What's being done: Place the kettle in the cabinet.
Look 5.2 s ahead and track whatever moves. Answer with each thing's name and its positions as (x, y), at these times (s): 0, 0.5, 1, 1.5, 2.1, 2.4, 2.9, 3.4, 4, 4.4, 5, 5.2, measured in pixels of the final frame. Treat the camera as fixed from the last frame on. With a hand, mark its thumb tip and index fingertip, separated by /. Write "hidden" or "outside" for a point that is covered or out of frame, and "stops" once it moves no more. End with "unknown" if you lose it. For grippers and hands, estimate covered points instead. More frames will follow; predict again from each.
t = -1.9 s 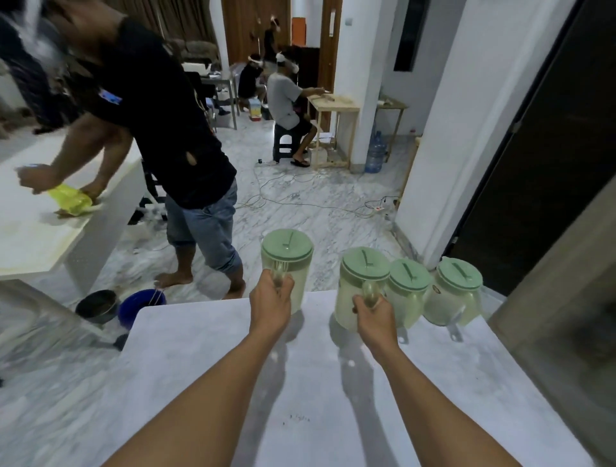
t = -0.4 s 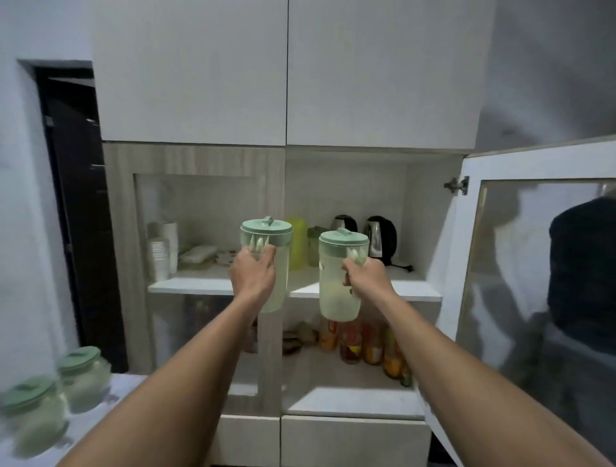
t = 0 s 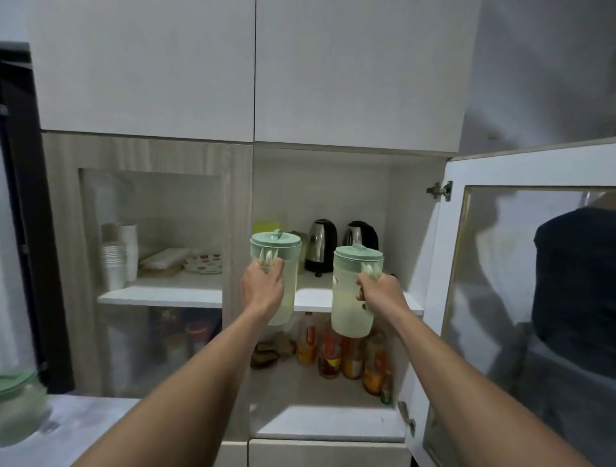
green-lidded plastic pitcher: (274, 275) (293, 254) (287, 260) stops
green-lidded plastic pitcher: (355, 290) (347, 261) (326, 260) (318, 258) (316, 257) stops
green-lidded plastic pitcher: (17, 407) (17, 407) (17, 407) (17, 407) (17, 407) (17, 407) (17, 407) (17, 407) (17, 407) (18, 403) (14, 390) (27, 373)
left hand: (278, 259)/(279, 270) (294, 239)/(295, 248) (291, 245)/(292, 253) (289, 251)/(292, 257) (294, 245)/(278, 256) (294, 241)/(280, 238) (190, 266)/(174, 261) (48, 331)/(22, 327) outside outside outside outside
right hand: (360, 279)/(357, 285) (351, 252)/(347, 256) (328, 248)/(326, 252) (316, 255)/(316, 258) (311, 254)/(319, 256) (318, 242)/(328, 233) (223, 257)/(230, 242) (96, 312)/(104, 296) (41, 379)/(48, 366) (27, 397)/(36, 396) (15, 379)/(19, 384) (27, 365)/(27, 373)

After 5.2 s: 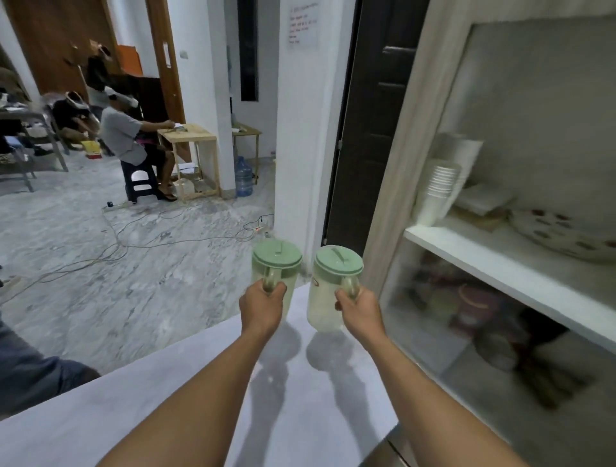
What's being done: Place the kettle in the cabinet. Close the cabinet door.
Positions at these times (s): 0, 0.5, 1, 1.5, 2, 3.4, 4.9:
green-lidded plastic pitcher: (275, 277) (350, 292) outside hidden hidden outside hidden
green-lidded plastic pitcher: (333, 287) (478, 362) hidden hidden hidden hidden hidden
left hand: (280, 285)/(277, 299) (360, 300)/(359, 320) outside unknown
right hand: (340, 293)/(338, 301) (504, 353)/(497, 377) unknown

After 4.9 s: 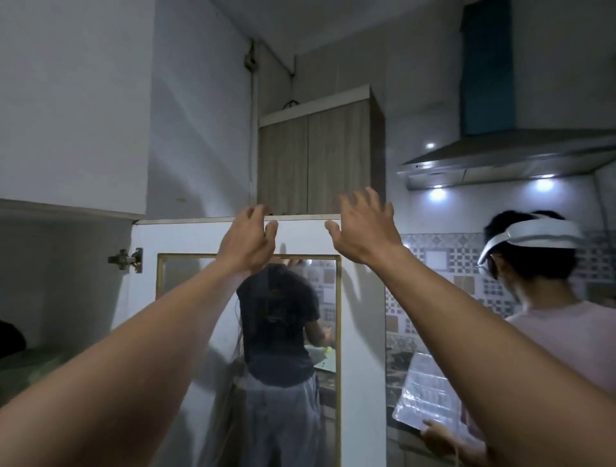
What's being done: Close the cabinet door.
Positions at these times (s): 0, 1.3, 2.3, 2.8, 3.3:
wood-framed glass cabinet door: (252, 351) (189, 430) outside outside outside
left hand: (273, 219)/(269, 212) (185, 56)/(218, 181) outside outside outside
right hand: (331, 221)/(343, 203) (256, 186)/(217, 207) outside outside outside

